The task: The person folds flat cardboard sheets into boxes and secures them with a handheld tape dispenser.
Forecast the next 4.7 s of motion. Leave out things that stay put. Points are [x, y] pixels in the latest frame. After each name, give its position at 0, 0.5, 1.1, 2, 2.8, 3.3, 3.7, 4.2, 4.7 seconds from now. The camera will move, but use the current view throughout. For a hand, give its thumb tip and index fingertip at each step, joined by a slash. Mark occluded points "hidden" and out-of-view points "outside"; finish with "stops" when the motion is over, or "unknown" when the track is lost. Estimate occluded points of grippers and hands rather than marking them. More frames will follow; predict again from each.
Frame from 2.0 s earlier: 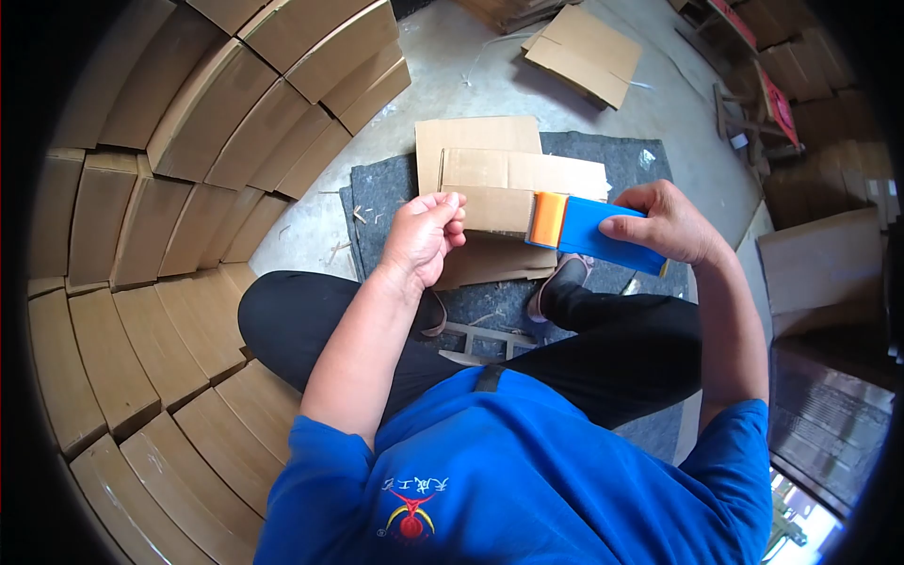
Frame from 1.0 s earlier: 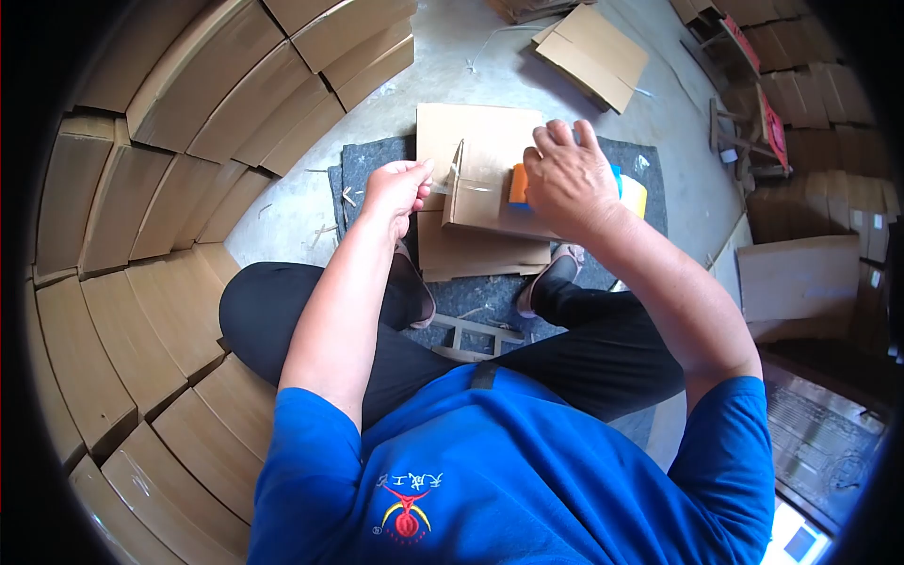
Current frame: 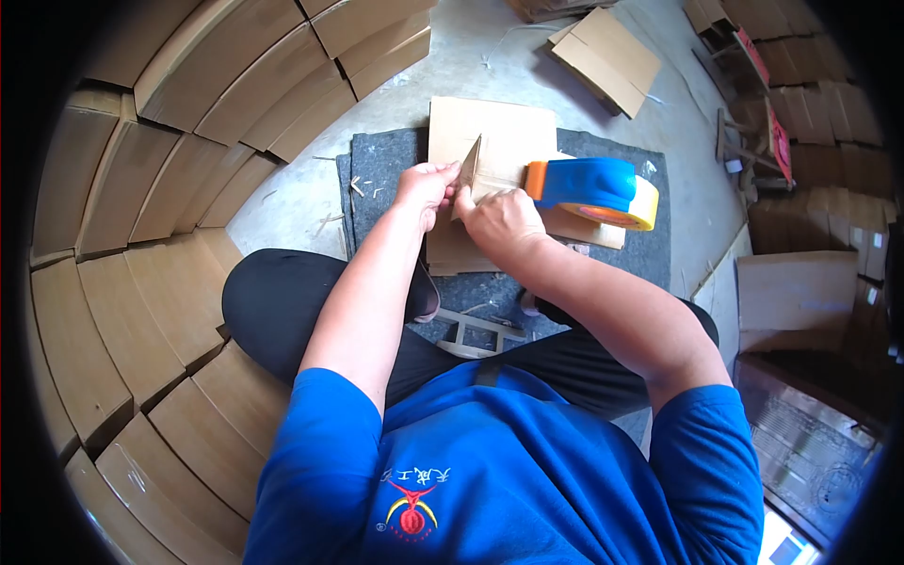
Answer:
blue and orange tape dispenser: [592, 189] [592, 189] [592, 189] [615, 201] [647, 215] [645, 216] [644, 216] [656, 222] [667, 231]
brown cardboard box: [523, 195] [526, 201] [530, 200] [526, 192] [541, 193] [524, 192] stops
left hand: [458, 163]/[460, 171] [463, 166]/[466, 167] [453, 164]/[463, 157] [535, 235]/[525, 164] [567, 229]/[556, 171] [630, 243]/[633, 166] [627, 239]/[625, 170] [629, 234]/[627, 167] [624, 231]/[636, 187]
right hand: [485, 221]/[470, 188] [480, 228]/[469, 174] [489, 222]/[471, 175] [640, 198]/[644, 193] [679, 219]/[672, 208] [680, 221]/[671, 213] [682, 218]/[675, 221] [689, 222]/[687, 229] [699, 230]/[698, 238]

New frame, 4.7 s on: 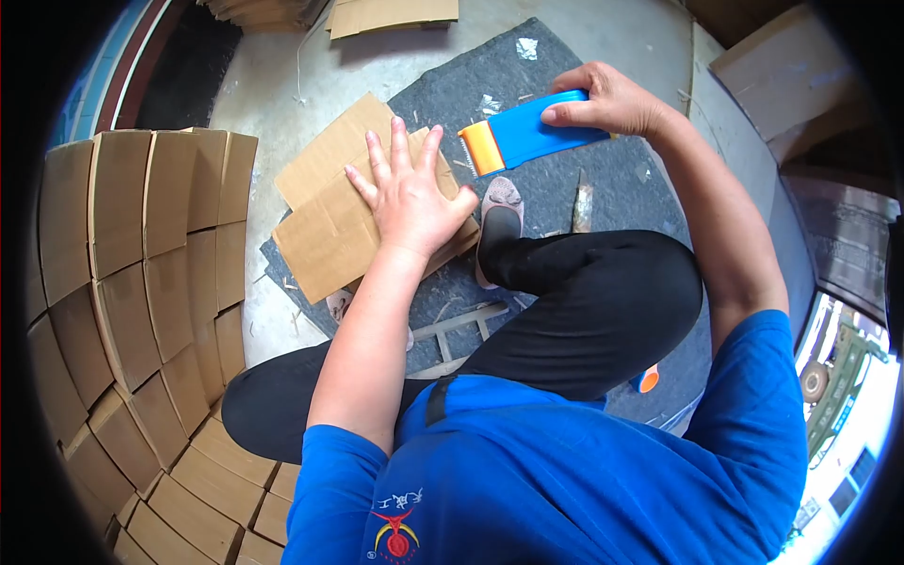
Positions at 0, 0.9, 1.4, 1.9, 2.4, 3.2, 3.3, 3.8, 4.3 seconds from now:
blue and orange tape dispenser: [531, 133] [546, 131] [493, 156] [523, 179] [517, 170] [514, 180] [507, 187] [564, 174] hidden
brown cardboard box: [366, 218] [373, 216] [371, 217] [370, 223] [362, 228] [351, 237] [357, 233] [359, 232] [365, 214]
left hand: [462, 188]/[437, 130] [462, 190]/[437, 129] [470, 197]/[440, 130] [426, 195]/[434, 176] [462, 203]/[443, 161] [331, 269]/[273, 262] [334, 270]/[272, 266] [312, 275]/[293, 260] [293, 270]/[317, 253]
right hand: [542, 117]/[570, 115] [558, 123]/[582, 112] [495, 152]/[529, 138] [498, 209]/[495, 185] [488, 207]/[464, 175] [486, 203]/[435, 154] [509, 205]/[481, 146] [561, 195]/[561, 173] [460, 221]/[439, 179]

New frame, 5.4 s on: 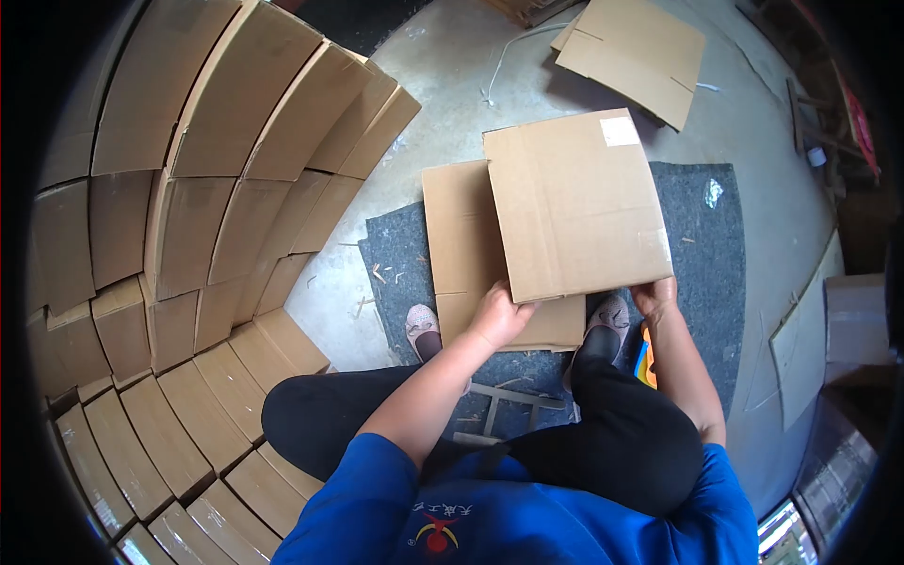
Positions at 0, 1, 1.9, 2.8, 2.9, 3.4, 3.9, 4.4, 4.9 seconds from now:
brown cardboard box: [576, 206] [309, 342] [296, 338] [273, 345] [273, 345] [292, 338] [308, 329] [296, 348] [296, 348]
brown cardboard box blank: [469, 247] [469, 247] [469, 247] [469, 247] [469, 247] [469, 247] [469, 247] [501, 257] [499, 256]
left hand: [538, 302]/[535, 286] [329, 402]/[329, 387] [316, 373]/[296, 378] [218, 304]/[217, 298] [219, 304]/[217, 299] [277, 343]/[271, 342] [320, 362]/[308, 360] [340, 297]/[347, 280] [444, 315]/[440, 310]
right hand: [656, 248]/[641, 239] [368, 309]/[386, 329] [344, 361]/[366, 327] [391, 324]/[399, 316] [392, 333]/[400, 325] [405, 350]/[413, 341] [460, 325]/[466, 323] [559, 308]/[579, 297] [561, 313]/[582, 294]

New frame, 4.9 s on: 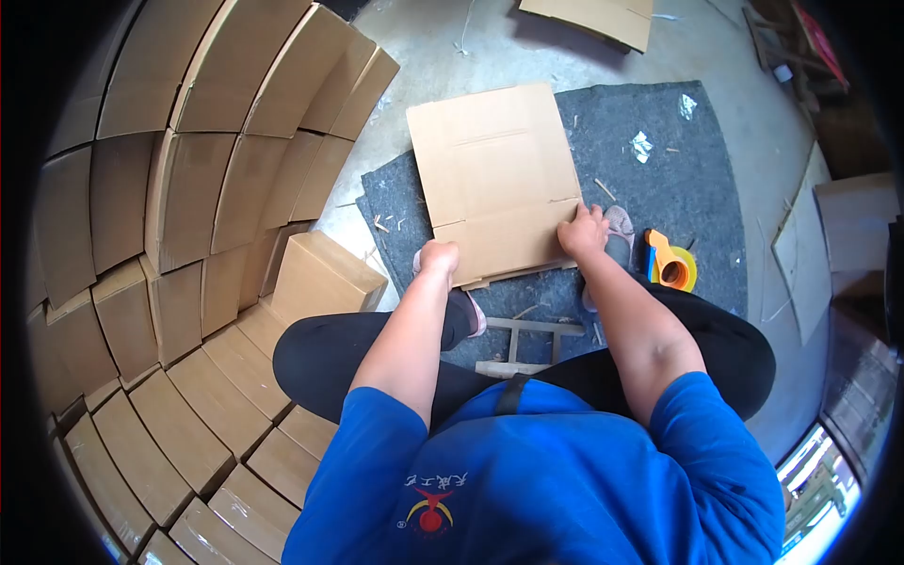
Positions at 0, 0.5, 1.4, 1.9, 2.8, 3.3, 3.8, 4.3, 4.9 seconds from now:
brown cardboard box blank: [496, 181] [511, 217] [494, 207] [518, 224] [518, 213] [507, 213] [512, 217] [509, 215] [508, 224]
left hand: [452, 246]/[446, 245] [540, 321]/[505, 330] [425, 213]/[425, 226] [486, 256]/[483, 228] [532, 152]/[526, 87] [528, 228]/[518, 161] [512, 233]/[474, 187] [522, 241]/[505, 201] [517, 173]/[499, 143]
right hand: [566, 222]/[582, 203] [528, 163]/[517, 185] [572, 264]/[571, 241] [576, 274]/[587, 254] [563, 266]/[576, 236] [563, 265]/[575, 240] [535, 262]/[549, 222] [527, 326]/[535, 265] [519, 338]/[537, 265]

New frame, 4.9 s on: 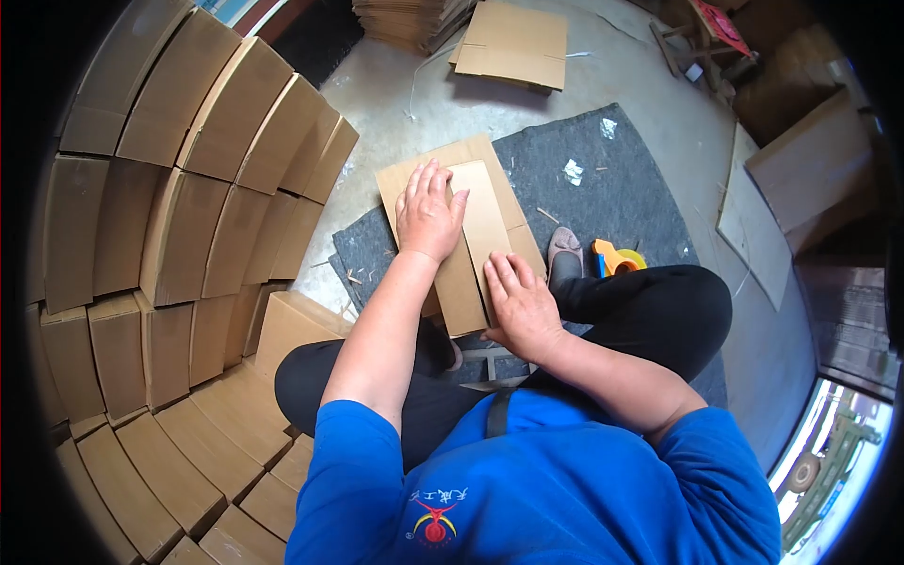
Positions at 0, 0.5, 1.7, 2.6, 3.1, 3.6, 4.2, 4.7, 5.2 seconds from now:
blue and orange tape dispenser: [616, 260] [616, 260] [616, 260] [622, 266] [621, 256] [594, 167] [505, 172] [442, 184] [489, 165]
brown cardboard box blank: [465, 247] [462, 248] [467, 243] [457, 219] [451, 225] [452, 206] [463, 239] stops
left hand: [464, 195]/[447, 175] [459, 196]/[440, 169] [478, 244]/[459, 220] [459, 266]/[458, 252] [470, 267]/[465, 235] [479, 230]/[469, 222] [398, 135]/[462, 157] [401, 176]/[418, 176] [378, 200]/[383, 205]
right hand: [490, 335]/[492, 263] [489, 337]/[491, 252] [508, 318]/[498, 277] [608, 285]/[623, 282] [611, 278]/[625, 277] [636, 176]/[628, 189] [563, 171]/[564, 173] [495, 165]/[518, 176] [520, 149]/[557, 157]

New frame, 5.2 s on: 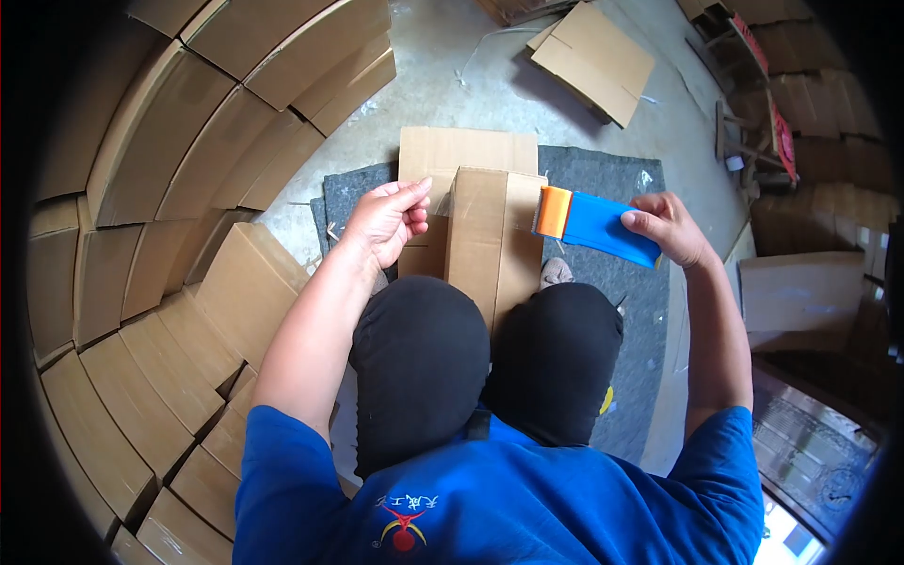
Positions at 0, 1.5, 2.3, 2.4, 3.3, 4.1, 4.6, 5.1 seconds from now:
blue and orange tape dispenser: [597, 226] [600, 231] [584, 225] [576, 234] [639, 331] [585, 331] [576, 324] [576, 329]
brown cardboard box blank: [494, 243] [502, 240] [482, 249] [476, 252] [540, 434] [540, 434] [516, 324] [553, 372]
left hand: [425, 180]/[425, 188] [515, 178]/[502, 176] [441, 155]/[450, 167] [444, 167]/[450, 175] [578, 349]/[608, 360] [428, 300]/[426, 303] [436, 298]/[433, 297] [535, 382]/[519, 314]
right hand: [623, 216]/[644, 235] [622, 220]/[632, 231] [550, 227]/[546, 188] [547, 236]/[542, 207] [697, 413]/[689, 365] [611, 354]/[615, 350] [597, 342]/[601, 331] [596, 343]/[597, 329]

